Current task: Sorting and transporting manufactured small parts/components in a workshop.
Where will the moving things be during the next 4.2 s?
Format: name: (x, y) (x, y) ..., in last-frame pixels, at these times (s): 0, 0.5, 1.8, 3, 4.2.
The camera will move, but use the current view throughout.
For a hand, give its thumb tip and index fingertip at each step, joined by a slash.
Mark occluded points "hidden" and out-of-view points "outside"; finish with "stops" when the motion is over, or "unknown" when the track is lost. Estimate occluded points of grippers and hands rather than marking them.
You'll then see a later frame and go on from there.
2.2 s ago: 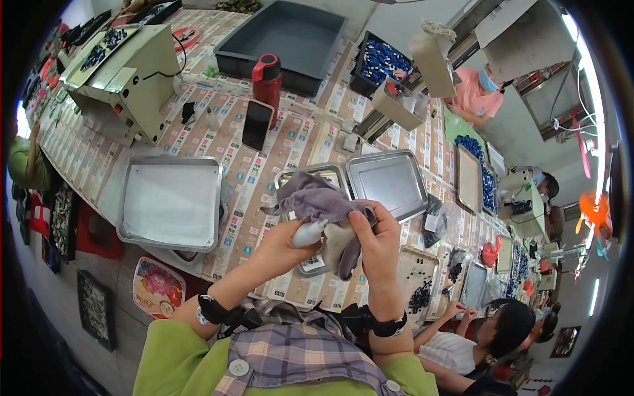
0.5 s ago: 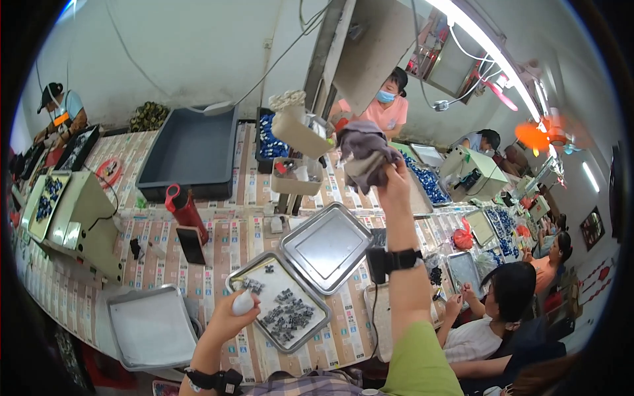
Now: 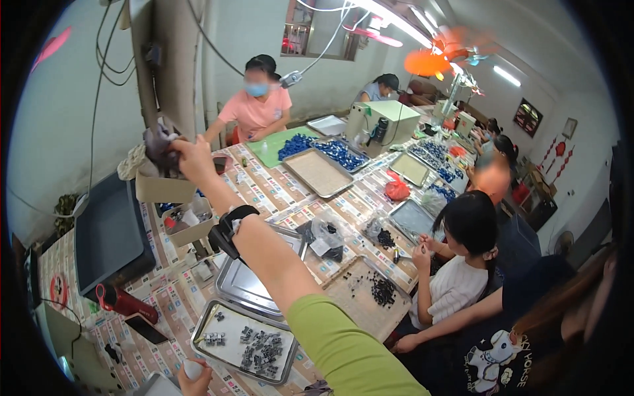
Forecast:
small white squeeze bottle: (192, 369) (192, 366) (229, 387) outside outside
left hand: (207, 369)/(199, 362) (212, 363)/(200, 358) (243, 389)/(229, 378) outside outside
right hand: (184, 152)/(175, 148) (201, 175)/(200, 161) (224, 383)/(221, 379) (267, 388)/(259, 387) outside

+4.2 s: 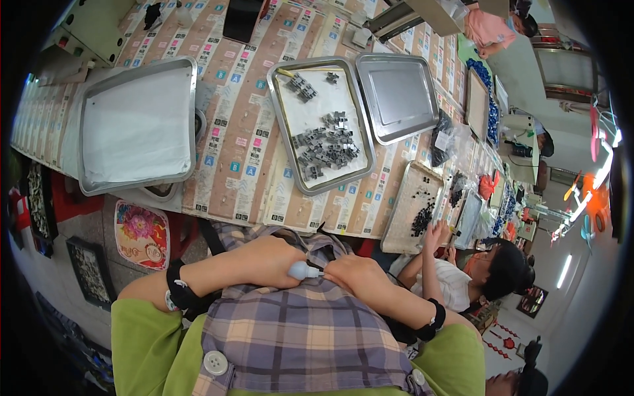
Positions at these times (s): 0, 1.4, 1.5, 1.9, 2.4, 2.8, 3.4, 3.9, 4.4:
small white squeeze bottle: (301, 270) (245, 284) (238, 285) (195, 257) (182, 250) (200, 234) (229, 192) (239, 176) (256, 99)
left hand: (295, 282)/(293, 272) (253, 299)/(251, 285) (247, 300)/(244, 287) (201, 276)/(201, 260) (182, 268)/(186, 254) (201, 254)/(206, 237) (233, 212)/(248, 138) (207, 208)/(217, 168) (141, 210)/(150, 214)
right hand: (327, 280)/(333, 274) (278, 289)/(277, 285) (269, 293)/(269, 289) (226, 272)/(229, 267) (210, 269)/(212, 265) (225, 258)/(240, 244) (226, 211)/(232, 183) (234, 187)/(246, 162) (249, 108)/(264, 96)

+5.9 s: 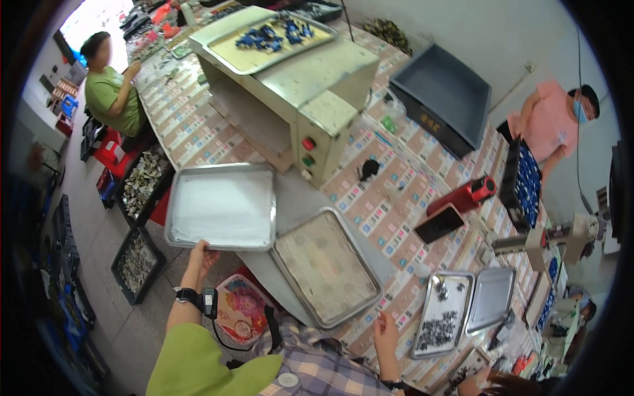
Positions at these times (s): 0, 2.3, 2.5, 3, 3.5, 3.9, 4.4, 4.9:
metal tray with white paper liner: (222, 207) (132, 284) (117, 318) (84, 316) (61, 276) (53, 234) (58, 183) (68, 140)
left hand: (203, 242)/(208, 243) (143, 378)/(148, 378) (114, 362)/(118, 363) (80, 333)/(84, 335) (56, 280)/(59, 282) (49, 237)/(52, 239) (49, 190)/(51, 192) (59, 147)/(61, 149)
right hand: (376, 323)/(381, 313) (148, 302)/(150, 303) (123, 313)/(126, 316) (84, 310)/(88, 311) (61, 275)/(66, 274) (53, 229)/(57, 228) (59, 182)/(63, 182) (68, 132)/(72, 131)

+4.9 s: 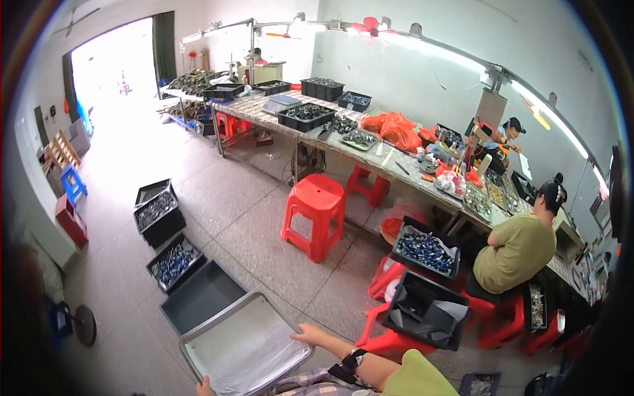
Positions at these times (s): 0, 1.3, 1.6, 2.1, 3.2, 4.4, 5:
metal tray with white paper liner: (246, 346) (259, 137) (279, 125) (298, 137) (305, 110) stops
handful of black toy car chassis: hidden hidden hidden hidden (335, 139) (337, 132) (302, 110)
left hand: (202, 366)/(204, 366) (234, 127)/(235, 132) (256, 111)/(257, 117) (295, 122)/(297, 127) (333, 126)/(326, 131) (338, 123)/(341, 129) (302, 104)/(306, 108)
right hand: (289, 336)/(296, 329) (312, 129)/(320, 130) (314, 131)/(323, 127) (322, 128)/(325, 128) (344, 132)/(352, 135) (341, 123)/(343, 123) (306, 103)/(308, 103)

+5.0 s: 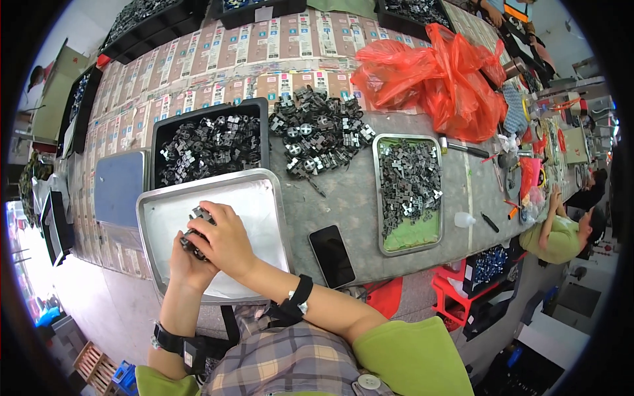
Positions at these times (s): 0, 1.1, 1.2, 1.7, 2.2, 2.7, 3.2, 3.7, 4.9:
handful of black toy car chassis: hidden (315, 162) (312, 161) (332, 165) (224, 224) (213, 221) hidden hidden hidden
small handful of black toy car chassis: hidden hidden hidden hidden (346, 190) (346, 190) (344, 187) (278, 185) hidden
handful of black toy car chassis: hidden hidden hidden hidden (302, 111) (302, 111) (302, 111) (302, 111) (304, 125)
left hand: (182, 227)/(203, 219) (299, 137)/(299, 146) (298, 136)/(300, 147) (319, 136)/(304, 144) (195, 220)/(198, 214) (151, 240)/(156, 233) (352, 166)/(339, 162) (278, 176)/(284, 172) (288, 113)/(275, 127)
right hand: (195, 237)/(195, 223) (329, 129)/(339, 127) (322, 132)/(333, 130) (339, 138)/(346, 133) (217, 222)/(224, 199) (284, 211)/(295, 184) (346, 199)/(356, 174) (289, 197)/(286, 170) (305, 106)/(316, 107)

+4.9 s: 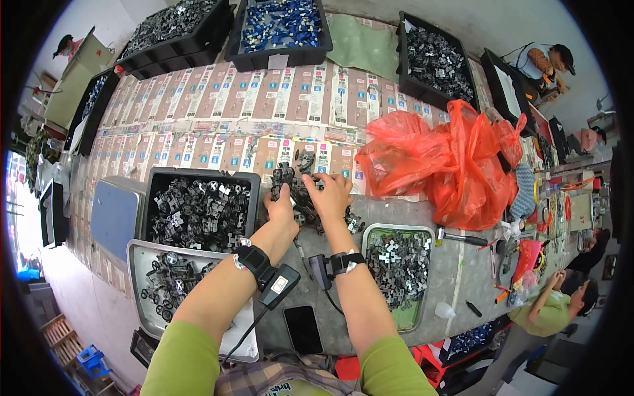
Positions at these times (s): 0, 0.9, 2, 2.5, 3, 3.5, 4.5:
handful of black toy car chassis: (302, 198) (332, 226) (215, 303) hidden hidden hidden hidden
few black toy car chassis: hidden hidden (338, 241) (331, 230) (328, 210) (333, 222) (215, 300)
few black toy car chassis: hidden hidden (300, 202) (304, 175) (306, 180) (311, 180) hidden
left hand: (287, 185)/(274, 193) (314, 217)/(309, 215) (235, 247)/(241, 223) (297, 206)/(319, 153) (299, 206)/(317, 184) (303, 198)/(315, 179) (153, 313)/(150, 296)
right hand: (306, 182)/(318, 181) (341, 221)/(347, 214) (328, 261)/(343, 218) (328, 248)/(332, 215) (321, 228)/(326, 204) (326, 237)/(329, 215) (230, 325)/(217, 299)

